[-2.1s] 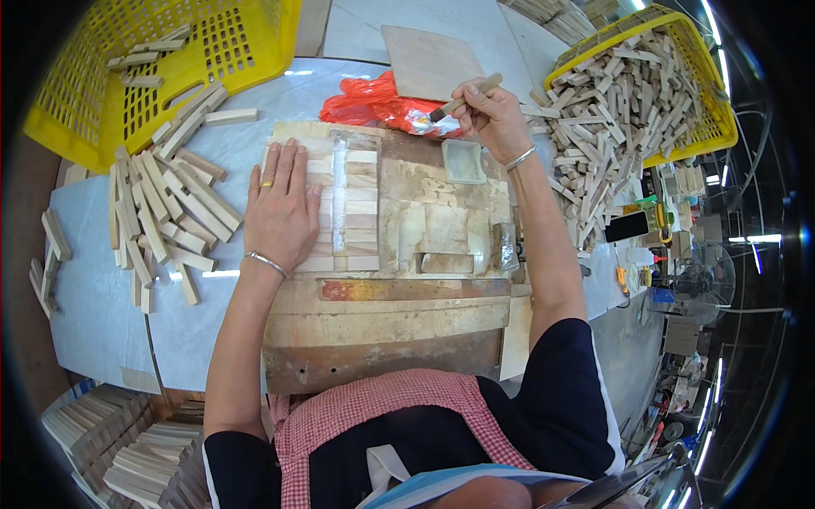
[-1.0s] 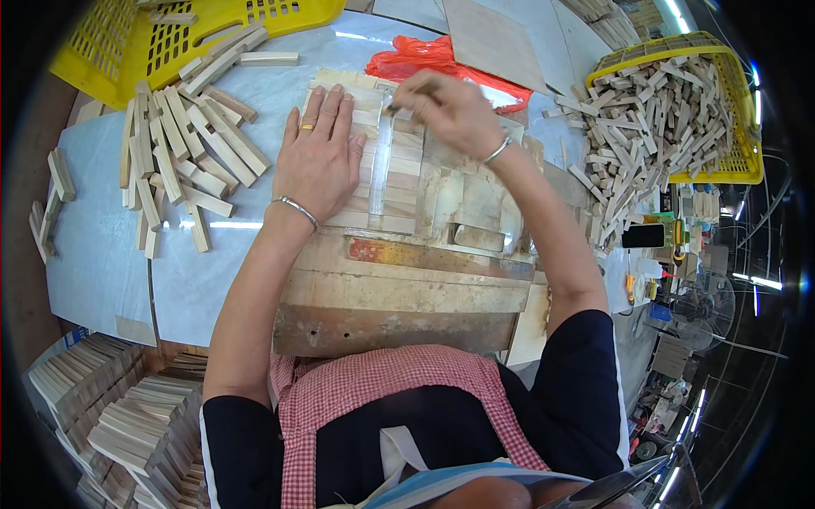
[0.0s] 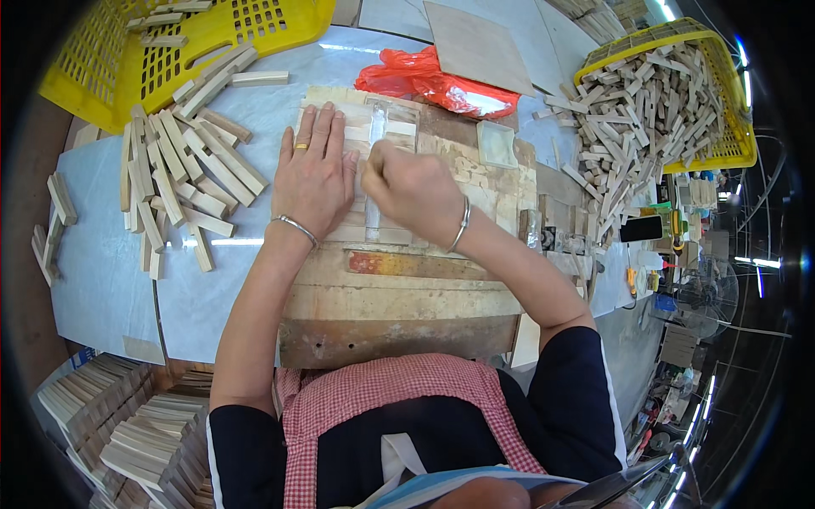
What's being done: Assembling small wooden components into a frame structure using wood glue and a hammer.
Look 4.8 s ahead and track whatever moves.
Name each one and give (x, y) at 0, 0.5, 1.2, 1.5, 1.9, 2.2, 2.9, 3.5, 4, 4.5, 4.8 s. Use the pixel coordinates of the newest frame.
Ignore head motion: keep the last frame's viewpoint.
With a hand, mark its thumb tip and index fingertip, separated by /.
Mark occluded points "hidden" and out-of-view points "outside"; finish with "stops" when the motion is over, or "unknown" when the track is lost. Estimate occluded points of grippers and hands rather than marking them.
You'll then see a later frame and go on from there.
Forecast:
wooden-handled glue brush: (378, 155) (406, 84) (422, 101) (408, 134) (403, 200) (408, 97) (370, 140) (403, 257) (402, 262) (413, 237) (405, 184)
right hand: (361, 157)/(380, 155) (390, 70)/(404, 88) (411, 96)/(407, 100) (405, 133)/(398, 132) (397, 202)/(389, 194) (399, 107)/(399, 102) (366, 146)/(381, 144) (392, 268)/(389, 257) (394, 260)/(394, 253) (402, 232)/(401, 231) (396, 187)/(399, 187)

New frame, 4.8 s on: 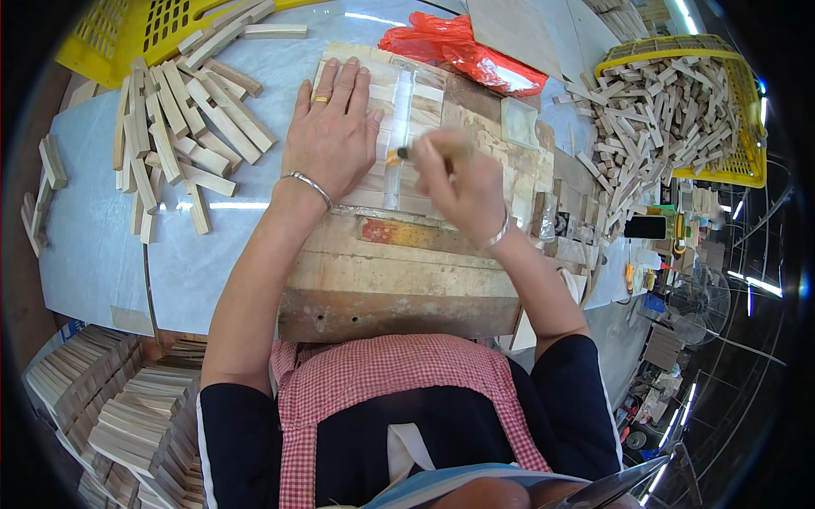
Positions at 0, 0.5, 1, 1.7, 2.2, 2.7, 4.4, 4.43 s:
wooden-handled glue brush: (427, 151) (426, 43) (394, 128) (417, 173) (438, 103) (416, 164) (441, 215) (454, 203)
right hand: (418, 154)/(419, 154) (420, 36)/(430, 45) (378, 132)/(399, 132) (404, 167)/(412, 166) (443, 100)/(433, 100) (417, 189)/(412, 182) (435, 226)/(431, 211) (452, 212)/(447, 197)

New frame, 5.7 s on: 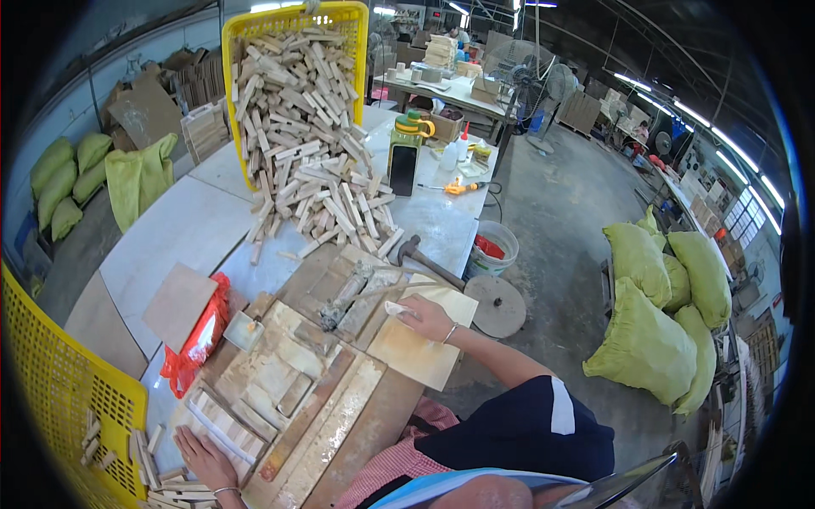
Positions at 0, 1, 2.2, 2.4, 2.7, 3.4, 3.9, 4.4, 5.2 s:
white wiping rag: (397, 309) (406, 336) (234, 374) (193, 375) (186, 400) (205, 420) (208, 435) (174, 410) (185, 386)
right hand: (401, 319)/(396, 309) (396, 355)/(395, 324) (247, 383)/(230, 369) (212, 371)/(197, 364) (205, 392)/(195, 390) (226, 418)/(216, 420) (229, 426)/(218, 428) (200, 397)/(187, 404) (194, 364)/(187, 375)

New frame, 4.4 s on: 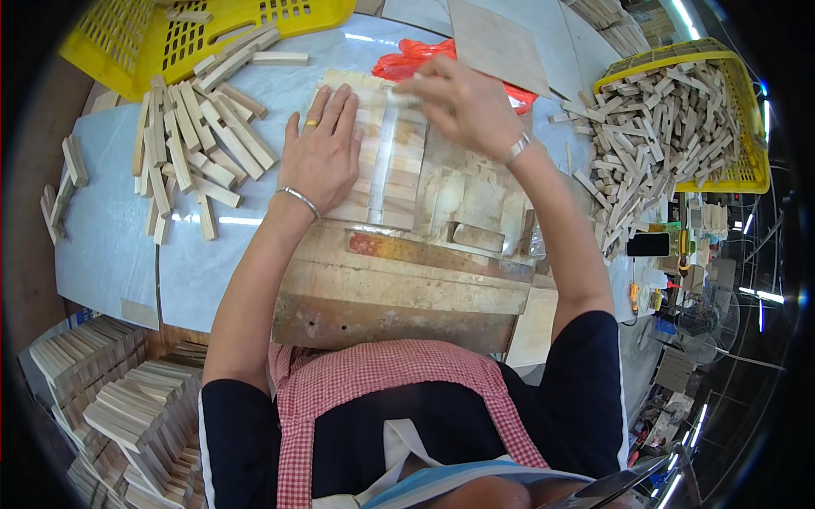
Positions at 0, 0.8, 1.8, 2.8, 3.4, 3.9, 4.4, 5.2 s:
white wiping rag: (410, 88) (423, 87) (410, 215) (556, 317) stops
short pale wooden stick: hidden hidden hidden hidden hidden (651, 273) (651, 273) (633, 268)
heap of wooden sticks: (620, 172) (620, 172) (620, 172) (620, 172) (604, 183) (612, 191) (579, 173) (588, 170)
left hand: (355, 132)/(352, 97) (357, 134)/(355, 98) (355, 126)/(350, 91) (321, 120)/(324, 90) (313, 121)/(316, 88) (302, 116)/(304, 84) (310, 119)/(313, 87) unknown
right hand: (420, 113)/(399, 96) (440, 85)/(417, 78) (401, 214)/(406, 199) (615, 272)/(615, 267) (608, 214)/(610, 213) (614, 220)/(623, 206) (581, 234)/(591, 218) (598, 252)/(602, 260)

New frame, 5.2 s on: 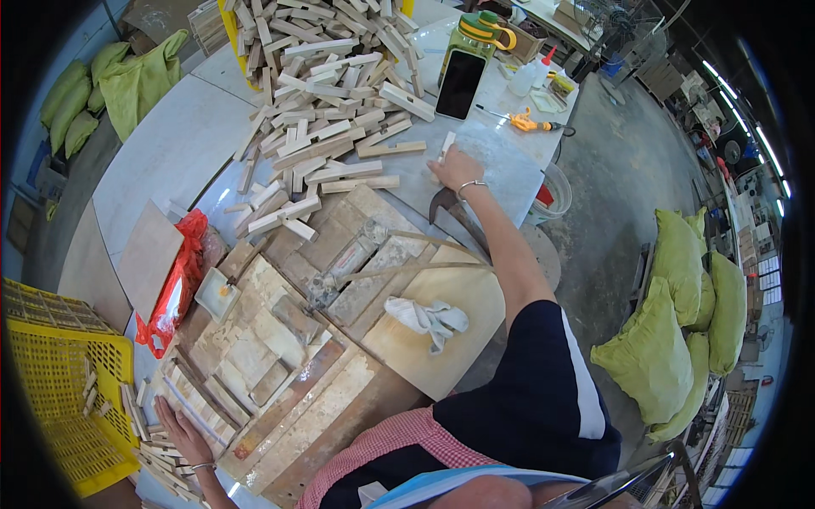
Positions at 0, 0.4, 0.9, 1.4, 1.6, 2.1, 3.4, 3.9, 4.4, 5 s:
notched wooden side rail: hidden hidden hidden hidden hidden (223, 444) (243, 373) (229, 382) stops
wooden crossbar: hidden hidden hidden hidden hidden hidden hidden hidden (308, 190) (260, 371)
short pale wooden stick: (446, 148) (388, 80) hidden hidden hidden hidden hidden hidden hidden hidden
heap of wooden sticks: (325, 143) (323, 136) (312, 142) (300, 157) (304, 155) (276, 173) stops
right hand: (431, 163)/(450, 157) (386, 93)/(394, 84) (345, 107)/(375, 95) (271, 167)/(300, 143) (289, 160)/(304, 147) (226, 437)/(209, 425) (221, 363)/(208, 341) (273, 211)/(270, 196) (310, 193)/(305, 180) (283, 346)/(275, 346)

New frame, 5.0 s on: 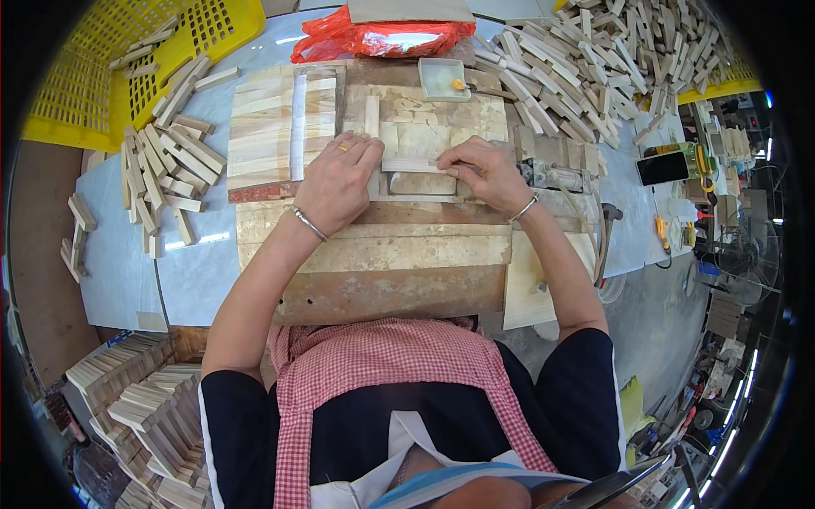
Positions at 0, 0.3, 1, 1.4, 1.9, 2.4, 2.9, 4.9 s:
wooden crossbar: (413, 165) (413, 164) hidden hidden (430, 168) (428, 165) stops
notched wooden side rail: hidden hidden (285, 77) (312, 14) (485, 151) (482, 157) (477, 157) (473, 151)
left hand: (354, 167)/(379, 143) (367, 170)/(385, 146) (470, 232)/(458, 174) (453, 227)/(453, 176) (450, 228)/(449, 172) (460, 233)/(481, 189) (457, 232)/(478, 189) (276, 165)/(265, 130)
right hand: (452, 170)/(445, 163) (445, 167)/(434, 151) (283, 80)/(294, 72) (317, 33)/(308, 7) (474, 123)/(483, 102) (474, 118)/(480, 108) (469, 120)/(471, 106) (497, 175)/(485, 151)

